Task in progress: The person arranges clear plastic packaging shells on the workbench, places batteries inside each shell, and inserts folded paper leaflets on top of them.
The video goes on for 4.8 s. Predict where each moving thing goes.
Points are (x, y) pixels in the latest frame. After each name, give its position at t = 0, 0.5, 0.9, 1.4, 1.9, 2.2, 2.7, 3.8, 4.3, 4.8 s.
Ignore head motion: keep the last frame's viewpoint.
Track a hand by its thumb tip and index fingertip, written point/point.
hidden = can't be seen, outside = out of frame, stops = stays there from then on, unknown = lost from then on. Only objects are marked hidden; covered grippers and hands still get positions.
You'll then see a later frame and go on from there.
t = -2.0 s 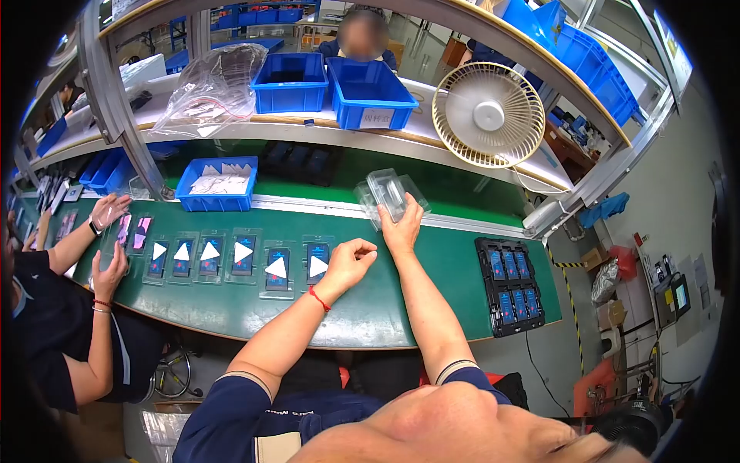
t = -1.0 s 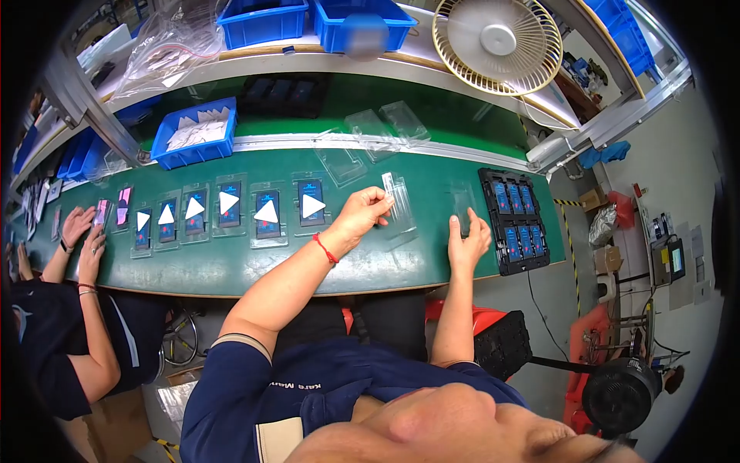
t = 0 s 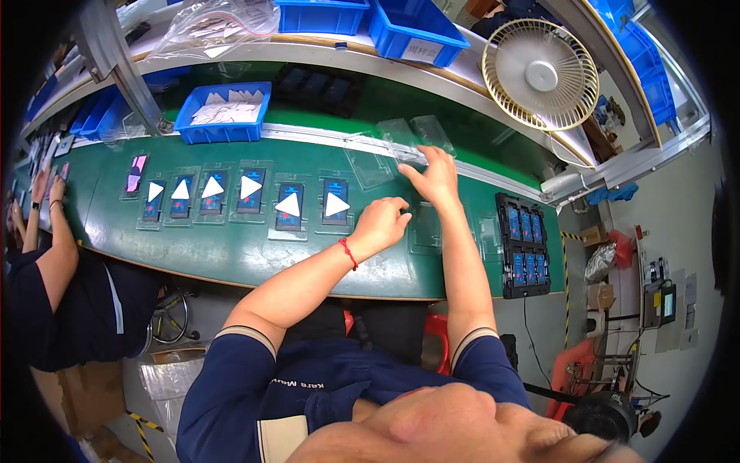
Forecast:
clear plastic shell: (441, 226) (455, 229) (466, 231) stops
clear plastic shell: (399, 141) (404, 148) (393, 169) (393, 196) (389, 197) (403, 221) stops
clear plastic shell: hidden hidden hidden hidden (357, 210) (323, 216) (349, 204) (368, 225) stops
clear plastic shell: hidden hidden hidden hidden (357, 214) (323, 221) (321, 227) (323, 211) stops
stack of blue batteries: hidden hidden hidden hidden hidden hidden hidden hidden (549, 257) (532, 255)
left hand: (407, 218)/(403, 209) (399, 183)/(392, 170) (389, 171)/(388, 174) (393, 180)/(391, 183) (348, 200)/(349, 203) (313, 206)/(313, 208) (300, 209)/(304, 208) (339, 246)/(337, 226) (349, 255)/(350, 236) (346, 251)/(348, 236)
right hand: (403, 169)/(421, 147) (402, 176)/(418, 153) (391, 203)/(407, 173) (394, 197)/(403, 177) (385, 214)/(404, 203) (352, 229)/(377, 203) (346, 217)/(372, 189) (536, 256)/(543, 259) (542, 253)/(552, 258) (520, 253)/(538, 255)

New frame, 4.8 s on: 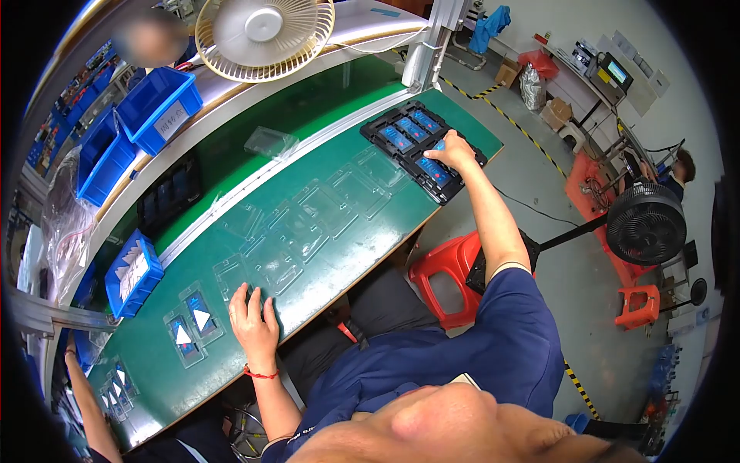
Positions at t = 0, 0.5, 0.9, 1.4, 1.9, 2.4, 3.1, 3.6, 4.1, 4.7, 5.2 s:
black and blue battery: hidden hidden hidden hidden hidden hidden hidden hidden (260, 308) (233, 296) (227, 304)
black and blue battery: hidden hidden hidden hidden hidden hidden hidden hidden hidden (234, 335) (271, 257)
stack of blue batteries: (439, 147) (420, 156) (426, 137) (417, 111) (411, 113) (404, 116) (388, 113) (373, 110) (257, 317) (230, 346) (245, 328)
left hand: (267, 301)/(256, 291) (265, 301)/(256, 292) (260, 302)/(247, 289) (166, 450)/(295, 219) outside/(409, 254) outside/(417, 269) (143, 428)/(176, 232) (289, 313)/(295, 293) (270, 320)/(264, 304) (245, 346)/(231, 327) (258, 327)/(247, 309)
right hand: (426, 156)/(447, 141) (406, 169)/(433, 151) (410, 142)/(433, 137) (402, 120)/(426, 110) (396, 123)/(421, 114) (390, 129)/(414, 116) (367, 140)/(386, 113) (358, 123)/(365, 109) (250, 310)/(235, 292) (231, 296)/(230, 275) (267, 257)/(259, 233)

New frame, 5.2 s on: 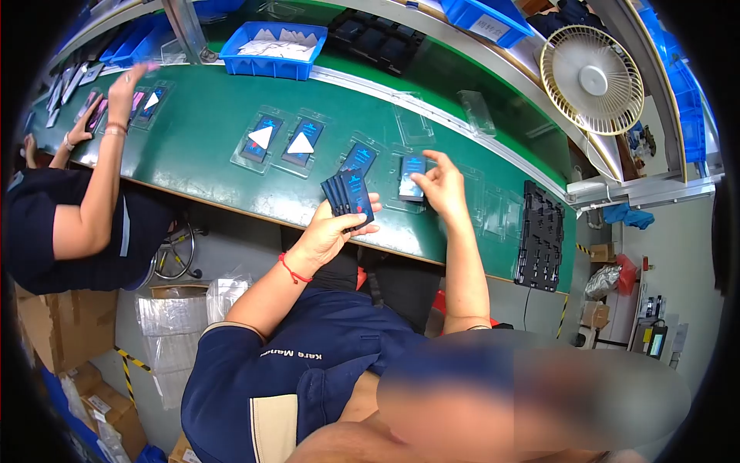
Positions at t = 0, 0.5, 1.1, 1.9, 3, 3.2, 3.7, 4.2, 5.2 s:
clear plastic shell: (509, 215) (509, 215) (509, 215) hidden (506, 217) (493, 208) (479, 206) stops
clear plastic shell: (410, 182) (410, 182) (410, 182) (410, 182) (407, 175) (385, 170) (350, 167) stops
black and blue battery: (412, 178) (350, 166) stops
black and blue battery: (357, 198) (438, 186) (390, 172) stops
black and blue battery: hidden (383, 199) (455, 197) (421, 186) stops
black and blue battery: hidden hidden (407, 199) (503, 215) (455, 202) stops
black and blue battery: hidden hidden (391, 194) (408, 201) (507, 212) (494, 206) (479, 205) stops
stack of blue batteries: (348, 199) (375, 198) (402, 197) hidden hidden hidden hidden hidden hidden
bunch of folded white leaflets: hidden hidden hidden hidden hidden hidden hidden (269, 42) (293, 81)
left hand: (364, 212)/(364, 189) (393, 217)/(396, 194) (418, 218)/(420, 197) (427, 221)/(425, 207) (414, 201)/(413, 166) (399, 196)/(395, 161) (268, 50)/(269, 41) (264, 43)/(264, 39) (282, 75)/(282, 71)
right hand: (412, 176)/(425, 156) (440, 180)/(444, 180) (460, 195)/(462, 195) (504, 209)/(509, 215) (501, 214)/(509, 209) (484, 208)/(495, 202) (467, 204)/(481, 197) unknown

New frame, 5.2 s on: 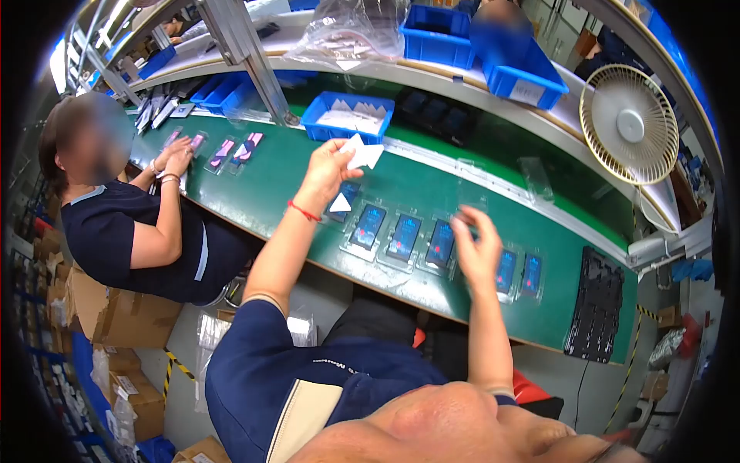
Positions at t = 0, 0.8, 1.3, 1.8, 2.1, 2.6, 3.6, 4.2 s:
clear plastic shell: (531, 275) (531, 275) (531, 275) (531, 275) (531, 275) (531, 275) (532, 279) (482, 262)
clear plastic shell: (505, 273) (505, 273) (505, 273) (505, 273) (505, 273) (505, 273) (505, 273) (443, 261)
black and blue battery: (505, 272) (505, 272) (505, 272) (505, 272) (505, 272) (505, 272) (505, 272) (444, 259)
black and blue battery: (531, 274) (531, 274) (531, 274) (531, 274) (531, 274) (531, 274) (531, 277) (482, 260)
folded white leaflet: hidden hidden (403, 236) (334, 202) stops
folded white leaflet: hidden hidden hidden (448, 249) (420, 237) (369, 217) stops
folded white leaflet: hidden hidden hidden hidden (436, 257) (488, 256) (413, 211) (413, 211)
folded white leaflet: hidden hidden hidden hidden hidden hidden (505, 268) (446, 256)
folded white leaflet: hidden hidden hidden hidden hidden hidden (529, 280) (475, 271)
bunch of folded white leaflets: (362, 153) (366, 225) (400, 245) (414, 250) (428, 259) (426, 259) hidden hidden
left hand: (352, 147)/(353, 143) (360, 225)/(361, 214) (398, 245)/(400, 224) (413, 248)/(415, 221) (427, 259)/(431, 228) (423, 255)/(430, 233) (440, 420)/(468, 421) (397, 419)/(401, 428)
right hand: (457, 223)/(466, 209) (381, 227)/(379, 218) (413, 232)/(412, 228) (452, 239)/(457, 231) (442, 253)/(438, 247) (487, 269)/(487, 260) (512, 285)/(535, 259) (433, 293)/(461, 252)

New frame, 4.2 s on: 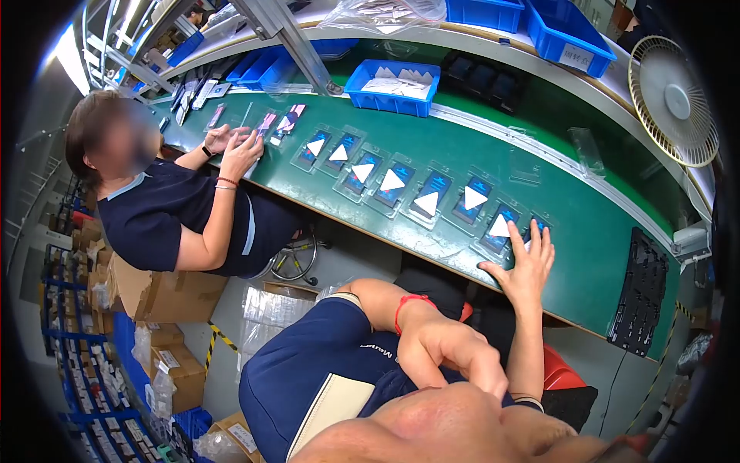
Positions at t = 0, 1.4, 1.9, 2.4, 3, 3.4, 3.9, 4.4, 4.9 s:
clear plastic shell: (535, 235) (487, 199) (473, 188) stops
clear plastic shell: (498, 231) (453, 181) (432, 181) stops
black and blue battery: (498, 230) (454, 179) (432, 181) stops
black and blue battery: (535, 233) (487, 197) (473, 187) stops
folded white leaflet: (499, 227) hidden (431, 179) stops
folded white leaflet: (528, 244) (483, 205) (475, 200) (468, 196) stops
black plastic tray: (638, 292) (652, 299) (665, 369) (572, 424) (599, 401) stops
clear plastic shell: (586, 152) (586, 152) (586, 152) (586, 152) (586, 152) (586, 152) (575, 164) (548, 182) (555, 192)
left hand: (450, 400)/(454, 410) (482, 227)/(484, 208) (484, 218)/(501, 201) (559, 246)/(562, 243) (550, 259)/(554, 254) (548, 250)/(549, 245) (549, 214)/(547, 205) (547, 202)/(544, 202) (551, 205)/(549, 206)
right hand: (486, 265)/(515, 223) (620, 292)/(631, 289) (639, 350)/(648, 350) (567, 396)/(568, 401) (630, 371)/(636, 379) (581, 174)/(607, 155) (567, 185)/(586, 165) (546, 212)/(558, 198) (553, 212)/(556, 217)

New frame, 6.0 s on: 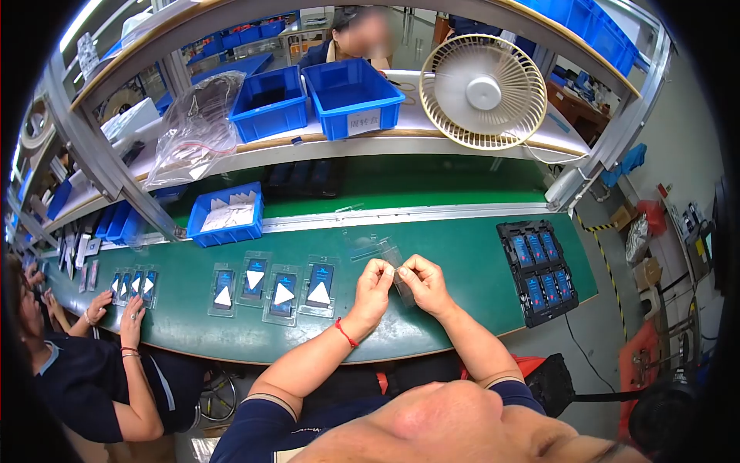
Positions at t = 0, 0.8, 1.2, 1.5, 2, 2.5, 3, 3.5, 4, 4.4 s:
clear plastic shell: (397, 272) (436, 246) (487, 252) (495, 256) (495, 256) (495, 256) (495, 256) hidden hidden hidden
clear plastic shell: hidden (382, 264) (389, 265) (406, 274) (457, 245) (464, 248) (464, 248) (464, 248) hidden hidden
clear plastic shell: hidden hidden hidden hidden (404, 279) (417, 258) stops
left hand: (392, 267)/(391, 271) (377, 263)/(378, 267) (384, 264)/(385, 269) (397, 271)/(397, 274) (395, 269)/(396, 277) (384, 272)/(379, 252) (394, 292)/(399, 280) (403, 297)/(407, 283) (349, 409)/(344, 409) outside
right hand: (400, 270)/(404, 277) (444, 241)/(443, 251) (464, 247)/(473, 252) (400, 280)/(409, 280) (438, 252)/(452, 251) (410, 277)/(417, 256) (414, 267)/(426, 252) (466, 242)/(488, 233) (447, 237)/(460, 227) (437, 240)/(444, 234)

